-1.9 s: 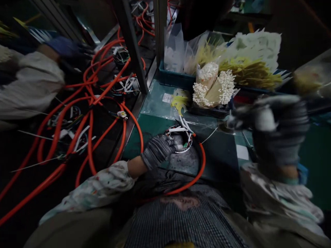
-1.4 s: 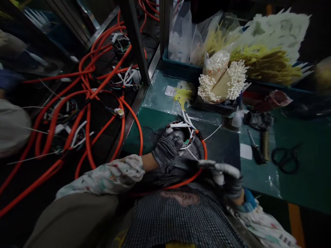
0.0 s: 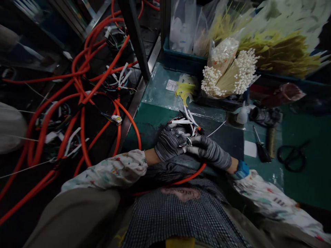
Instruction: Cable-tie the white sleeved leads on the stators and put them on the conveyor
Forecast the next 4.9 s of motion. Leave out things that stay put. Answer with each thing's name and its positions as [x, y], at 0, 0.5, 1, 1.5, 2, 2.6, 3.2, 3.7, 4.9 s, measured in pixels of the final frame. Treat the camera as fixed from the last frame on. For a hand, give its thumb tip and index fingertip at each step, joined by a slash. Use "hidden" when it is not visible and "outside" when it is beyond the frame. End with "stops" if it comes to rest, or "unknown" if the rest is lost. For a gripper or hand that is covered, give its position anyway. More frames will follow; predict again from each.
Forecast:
stator with orange cable and white leads: [182, 134] [178, 133] [176, 133] [176, 129] stops
white cable tie: hidden hidden hidden [208, 76] [222, 102] [186, 150] [180, 147] [176, 139] [186, 146]
right hand: [188, 149]/[186, 146] [188, 124]/[184, 124] [174, 126]/[168, 118] [198, 92]/[202, 85] [228, 99]/[229, 97] [202, 158]/[201, 170] [184, 158]/[180, 153] [178, 130]/[174, 130] [180, 137]/[176, 135]

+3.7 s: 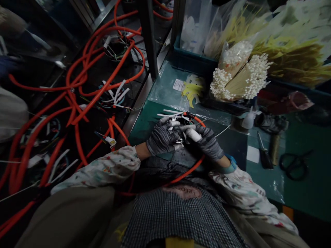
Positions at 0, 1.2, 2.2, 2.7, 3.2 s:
white cable tie: [182, 140] [191, 148] [182, 139] hidden hidden
small plastic squeeze bottle: [249, 121] [249, 121] [249, 121] [249, 121] [209, 144]
left hand: [182, 143]/[180, 137] [181, 143]/[179, 138] [179, 142]/[181, 137] [166, 141]/[164, 128] [177, 120]/[177, 113]
right hand: [184, 131]/[180, 130] [186, 138]/[182, 136] [182, 147]/[181, 147] [231, 120]/[231, 116] [212, 143]/[211, 137]

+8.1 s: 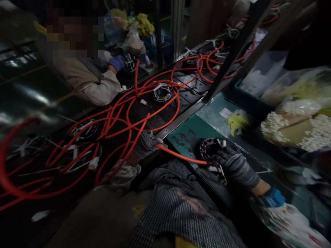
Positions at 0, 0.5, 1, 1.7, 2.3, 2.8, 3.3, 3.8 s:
stator with orange cable and white leads: [212, 151] [217, 154] [217, 152] [215, 150] [225, 151] [223, 154] [220, 147] [222, 147]
left hand: [165, 143]/[159, 143] [195, 165]/[194, 161] [201, 152]/[209, 156] [212, 146]/[212, 150] [248, 163]/[247, 158] [237, 171]/[233, 166] [230, 118]/[228, 117] [227, 121]/[226, 117]

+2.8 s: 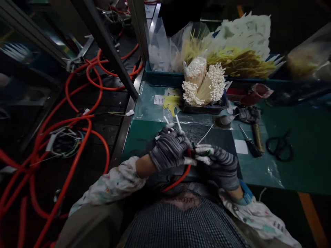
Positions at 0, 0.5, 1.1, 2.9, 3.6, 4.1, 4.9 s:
stator with orange cable and white leads: [175, 146] [169, 142] [169, 142] [170, 141] [172, 149] [173, 150] [180, 153]
left hand: [193, 152]/[189, 147] [164, 105]/[163, 104] [167, 105]/[164, 102] [156, 135]/[155, 125] [169, 162]/[170, 139] [168, 160]/[171, 141] [183, 165]/[173, 142]
right hand: [197, 155]/[196, 153] [198, 131]/[185, 131] [190, 131]/[184, 132] [165, 148]/[163, 142] [171, 163]/[164, 161] [178, 164]/[170, 157] [181, 155]/[182, 143]

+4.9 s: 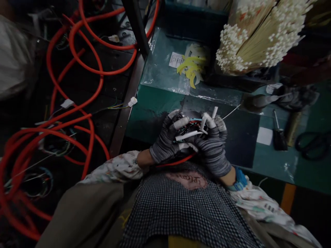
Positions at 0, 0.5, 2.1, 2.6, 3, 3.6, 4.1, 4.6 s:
stator with orange cable and white leads: [191, 131] [203, 129] [177, 115] stops
white cable tie: hidden hidden hidden hidden [218, 132] [191, 139] [182, 115] [184, 123]
left hand: [192, 144]/[188, 118] [192, 137]/[207, 114] [176, 130]/[180, 124] [181, 129]/[181, 125] [182, 130]/[181, 126] [183, 130]/[181, 126] stops
right hand: [191, 133]/[195, 120] [199, 139]/[199, 137] unknown

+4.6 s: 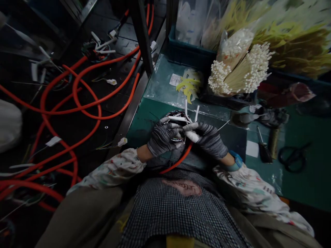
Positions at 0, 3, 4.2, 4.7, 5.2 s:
small plastic squeeze bottle: [247, 117] [247, 117] [247, 117] [247, 117] [227, 130]
left hand: [182, 140]/[178, 137] [175, 139]/[173, 131] [174, 139]/[172, 133] [174, 136]/[172, 134] unknown

